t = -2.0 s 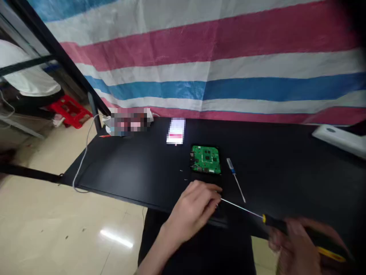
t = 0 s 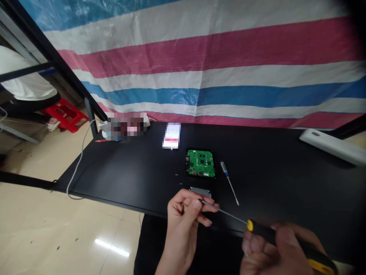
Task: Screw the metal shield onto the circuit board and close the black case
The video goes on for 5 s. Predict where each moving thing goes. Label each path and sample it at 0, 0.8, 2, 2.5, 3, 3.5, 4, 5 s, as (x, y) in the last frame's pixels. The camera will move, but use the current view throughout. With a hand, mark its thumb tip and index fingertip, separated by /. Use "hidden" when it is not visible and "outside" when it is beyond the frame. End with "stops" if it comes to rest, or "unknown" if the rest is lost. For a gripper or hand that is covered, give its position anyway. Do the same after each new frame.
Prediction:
black and yellow screwdriver: hidden (264, 231) (264, 216) (257, 213) (252, 208) (235, 196) (235, 190) (224, 191)
left hand: (198, 197)/(200, 200) (201, 197)/(201, 201) (189, 194)/(195, 194) (202, 204)/(210, 199) (206, 208)/(211, 202) stops

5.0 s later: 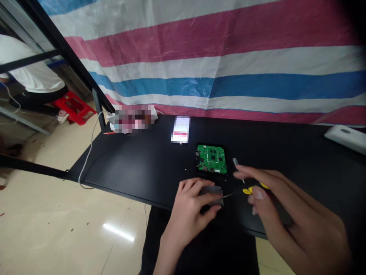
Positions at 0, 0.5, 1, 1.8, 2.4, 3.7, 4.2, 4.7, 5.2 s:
right hand: (253, 190)/(237, 169) (253, 187)/(240, 160) (253, 187)/(249, 166) (251, 187)/(245, 168) (243, 185)/(240, 171) (251, 192)/(243, 169) (257, 195)/(244, 177) (253, 194)/(240, 175) (244, 190)/(232, 172)

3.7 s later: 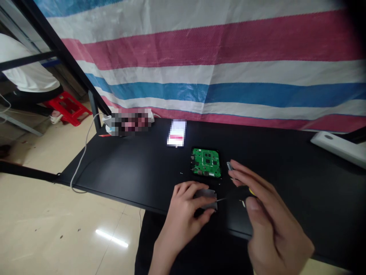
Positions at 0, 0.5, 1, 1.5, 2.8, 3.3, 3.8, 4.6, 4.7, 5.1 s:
black and yellow screwdriver: (240, 193) (240, 193) (239, 197) (231, 194) (238, 200) (239, 197) (237, 195) (245, 198) (245, 198) (236, 196)
right hand: (242, 196)/(234, 174) (247, 199)/(235, 181) (243, 198)/(231, 179) (235, 194)/(224, 177) (237, 197)/(230, 180) (240, 200)/(228, 176) (237, 192)/(229, 182) (237, 191)/(231, 179) (237, 192)/(231, 180) (238, 197)/(226, 178)

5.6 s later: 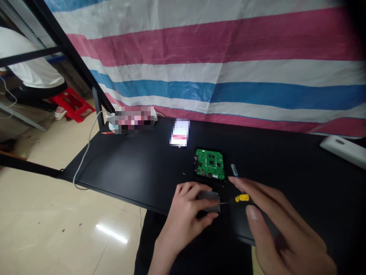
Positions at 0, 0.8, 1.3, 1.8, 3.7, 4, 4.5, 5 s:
black and yellow screwdriver: (241, 199) (244, 199) (242, 197) (250, 199) (281, 213) (255, 198) (256, 199) (253, 198)
left hand: (216, 214)/(220, 203) (217, 214)/(221, 203) (215, 213)/(220, 204) (212, 209)/(216, 187) (213, 210)/(219, 201) (213, 210)/(219, 200) (190, 191)/(197, 187) (188, 190)/(192, 189)
right hand: (247, 204)/(234, 182) (247, 206)/(237, 179) (246, 204)/(236, 183) (246, 198)/(240, 180) (270, 206)/(277, 213) (253, 198)/(255, 194) (263, 200)/(272, 194) (268, 206)/(260, 199)

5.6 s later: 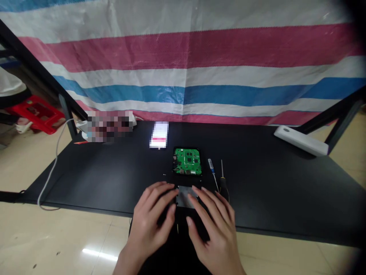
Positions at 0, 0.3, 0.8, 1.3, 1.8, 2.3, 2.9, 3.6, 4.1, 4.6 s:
black case cover with metal shield: (187, 197) (187, 202) (188, 208) (192, 148) (189, 149) (190, 156) (190, 160) stops
left hand: (170, 204)/(179, 192) (181, 224)/(186, 204) (177, 224)/(185, 207) (187, 144)/(181, 149) (188, 141)/(182, 145) (187, 147)/(180, 151) (177, 143)/(178, 141) (184, 181)/(190, 148) (185, 177)/(190, 149) (180, 179)/(187, 145)
right hand: (195, 215)/(188, 198) (194, 223)/(187, 206) (207, 225)/(192, 217) (195, 160)/(204, 132) (190, 163)/(191, 137) (192, 166)/(190, 144) (192, 171)/(189, 153) (191, 172)/(187, 153) (190, 171)/(185, 151) (190, 173)/(185, 150)

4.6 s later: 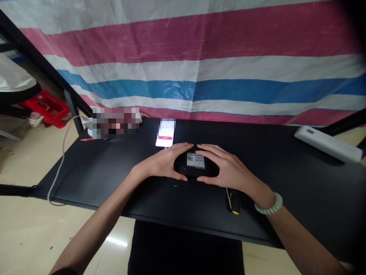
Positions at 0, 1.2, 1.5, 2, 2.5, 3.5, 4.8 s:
black case cover with metal shield: (196, 162) (195, 161) (195, 161) (195, 161) (196, 161) (196, 160) (201, 155)
left hand: (187, 182)/(196, 145) (188, 178)/(200, 147) (190, 180)/(199, 147) (191, 178)/(199, 149) (193, 177)/(198, 150) (195, 176)/(200, 150) (188, 156)/(190, 145)
right hand: (199, 176)/(194, 151) (201, 177)/(196, 146) (201, 176)/(197, 147) (201, 174)/(196, 151) (201, 171)/(196, 151) (205, 168)/(195, 157) (223, 158)/(209, 148)

